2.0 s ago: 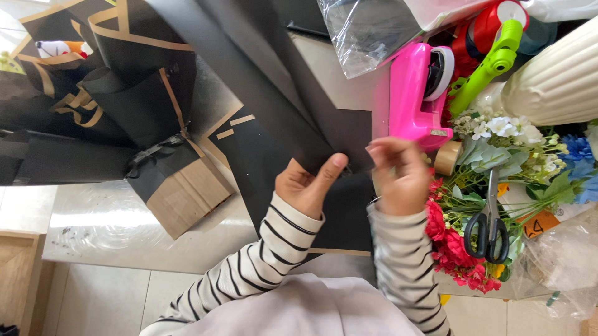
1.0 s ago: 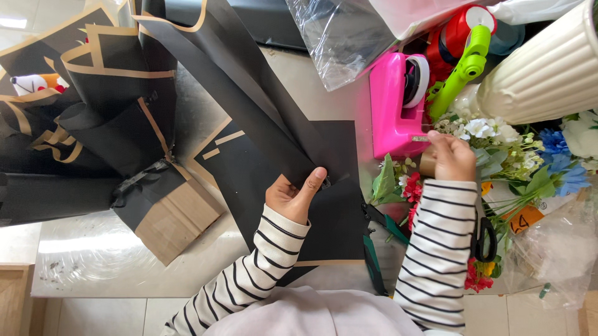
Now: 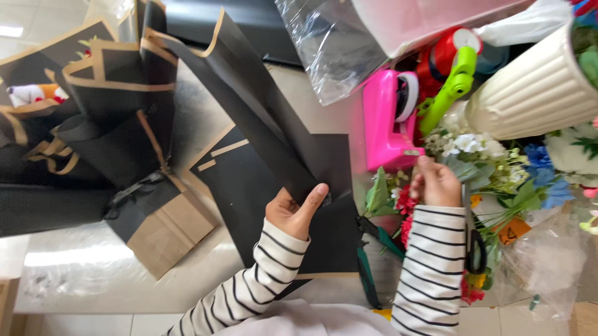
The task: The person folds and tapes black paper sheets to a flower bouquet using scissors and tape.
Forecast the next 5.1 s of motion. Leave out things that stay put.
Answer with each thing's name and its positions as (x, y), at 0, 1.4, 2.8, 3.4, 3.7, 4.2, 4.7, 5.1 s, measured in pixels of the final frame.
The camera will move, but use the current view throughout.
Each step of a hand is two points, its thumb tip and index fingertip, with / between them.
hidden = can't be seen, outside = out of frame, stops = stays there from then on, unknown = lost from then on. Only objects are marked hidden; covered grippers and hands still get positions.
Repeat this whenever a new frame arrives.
folded black paper sheet with gold edge: (250, 105) (252, 112) (256, 123) (248, 116) (266, 124) (358, 235) (324, 247) (181, 256)
left hand: (322, 187)/(315, 193) (321, 195)/(315, 198) (342, 215)/(325, 225) (335, 213)/(324, 222) (340, 221)/(337, 217) (369, 298)/(363, 294) (154, 255)/(188, 241) (130, 202)/(119, 214)
right hand: (421, 157)/(423, 166) (404, 158)/(400, 165) (352, 219)/(359, 219) (356, 222)/(354, 222) (356, 236)/(359, 227) (374, 328)/(380, 304) (309, 127)/(305, 131) (130, 187)/(137, 178)

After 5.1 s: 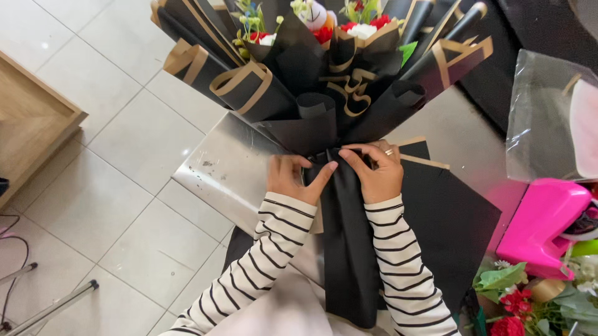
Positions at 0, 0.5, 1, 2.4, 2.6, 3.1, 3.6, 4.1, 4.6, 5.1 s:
folded black paper sheet with gold edge: (348, 238) (345, 248) (388, 258) (408, 248) (405, 251) (400, 252) (394, 246) (398, 248) stops
flower bouquet wrapped in black and gold paper: (332, 84) (341, 87) (485, 140) (487, 203) stops
left hand: (334, 164)/(308, 163) (337, 164)/(300, 146) (441, 181)/(411, 158) (430, 262)/(426, 265) (411, 280)/(415, 281) (372, 320)/(367, 329) (331, 310)/(334, 310) (415, 238)/(369, 239) (420, 263)/(419, 268) (376, 308)/(368, 309)
right hand: (340, 150)/(346, 146) (349, 156)/(378, 166) (445, 186)/(456, 207) (422, 198)/(438, 179) (421, 198)/(438, 180) (420, 199)/(437, 182) (423, 199)/(439, 181) (421, 195)/(437, 177) (416, 198)/(437, 179) (417, 198)/(437, 180)

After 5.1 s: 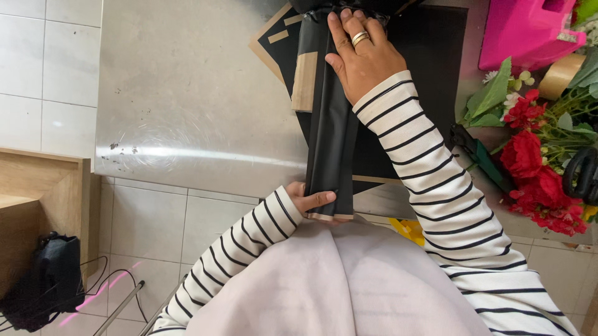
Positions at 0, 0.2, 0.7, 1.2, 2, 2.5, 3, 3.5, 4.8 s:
folded black paper sheet with gold edge: (333, 119) (332, 121) (331, 113) (331, 116) (326, 138) (326, 135) (329, 135) (334, 135) (330, 141)
left hand: (334, 193)/(338, 199) (335, 194)/(341, 202) (346, 113)/(360, 124) (339, 223)/(338, 223) (351, 40)/outside (348, 43)/(346, 9) (347, 47)/(350, 16) (352, 46)/(354, 16) (354, 50)/(338, 27)
right hand: (326, 55)/(331, 16) (325, 55)/(331, 17) (327, 51)/(332, 11) (326, 55)/(330, 15) (336, 49)/(338, 22) (341, 59)/(347, 33) (567, 9)/(576, 5) (591, 25)/outside (357, 14)/outside

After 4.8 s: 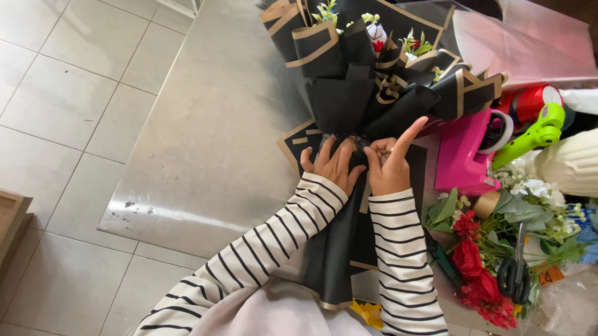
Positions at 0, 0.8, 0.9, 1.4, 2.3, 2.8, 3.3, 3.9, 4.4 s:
left hand: (361, 164)/(352, 147) (362, 164)/(359, 137) (361, 163)/(358, 137) (362, 163)/(358, 136) (363, 164)/(360, 137) (364, 164)/(362, 142) (352, 147)/(350, 135) (357, 150)/(356, 142) (353, 140)/(345, 144)
right hand: (368, 144)/(419, 118) (366, 142)/(411, 110) (367, 144)/(429, 115) (373, 144)/(441, 139) (382, 151)/(428, 136) (491, 172)/(492, 168) (499, 174)/(496, 179) (406, 165)/(407, 164) (359, 143)/(353, 136)

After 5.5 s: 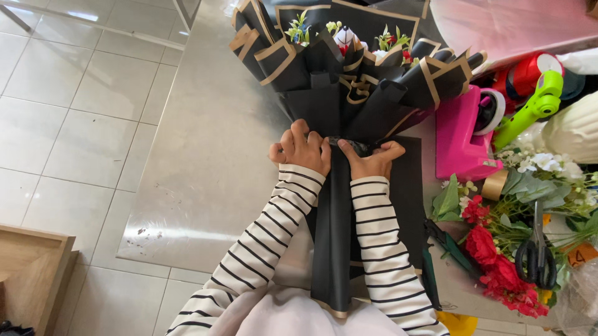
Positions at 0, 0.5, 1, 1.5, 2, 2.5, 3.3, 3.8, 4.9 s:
folded black paper sheet with gold edge: (334, 226) (333, 230) (334, 228) (333, 220) (248, 182) (230, 183) stops
flower bouquet wrapped in black and gold paper: (348, 89) (348, 89) (345, 91) (341, 63) (263, 35) (245, 41) (249, 48) stops
flat black paper sheet with gold edge: (402, 196) (402, 196) (402, 196) (402, 196) (387, 200) (382, 191) (401, 193) (439, 211) (376, 127)
black paper sheet with gold edge: hidden hidden hidden hidden (334, 198) (334, 198) (334, 198) (339, 210) (335, 185)
left hand: (324, 140)/(315, 149) (320, 144)/(302, 147) (337, 138)/(301, 139) (326, 129)/(304, 123) (255, 85)/(238, 84) (230, 98)/(226, 97) (268, 233)/(279, 215) (352, 301)/(354, 256) (313, 232)/(298, 210)
right hand: (341, 143)/(382, 148) (340, 144)/(382, 148) (348, 144)/(383, 151) (354, 135)/(371, 131) (358, 202)/(374, 168) (382, 193)/(383, 169) (338, 268)/(335, 229) (366, 259)/(358, 239) (343, 254)/(329, 230)

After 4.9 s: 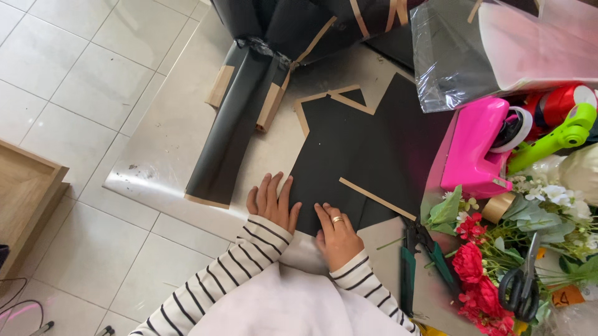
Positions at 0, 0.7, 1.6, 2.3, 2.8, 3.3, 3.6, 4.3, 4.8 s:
black paper sheet with gold edge: (335, 163) (338, 161) (403, 160) (391, 186) (401, 162) (398, 158) (397, 161) (385, 168) (378, 169)
left hand: (301, 202)/(291, 178) (307, 197)/(305, 194) (351, 161)/(345, 162) (359, 176)/(364, 177) (378, 165)/(388, 146) (388, 176)/(385, 143) (383, 173)/(381, 151) (377, 175)/(374, 166) (372, 178)/(362, 174)
right hand: (325, 234)/(317, 206) (317, 222)/(323, 209) (439, 161)/(447, 143) (424, 194)/(448, 151) (402, 171)/(412, 166) (401, 181)/(401, 166) (392, 185)/(400, 174) (382, 182)/(422, 168) (386, 189)/(398, 179)

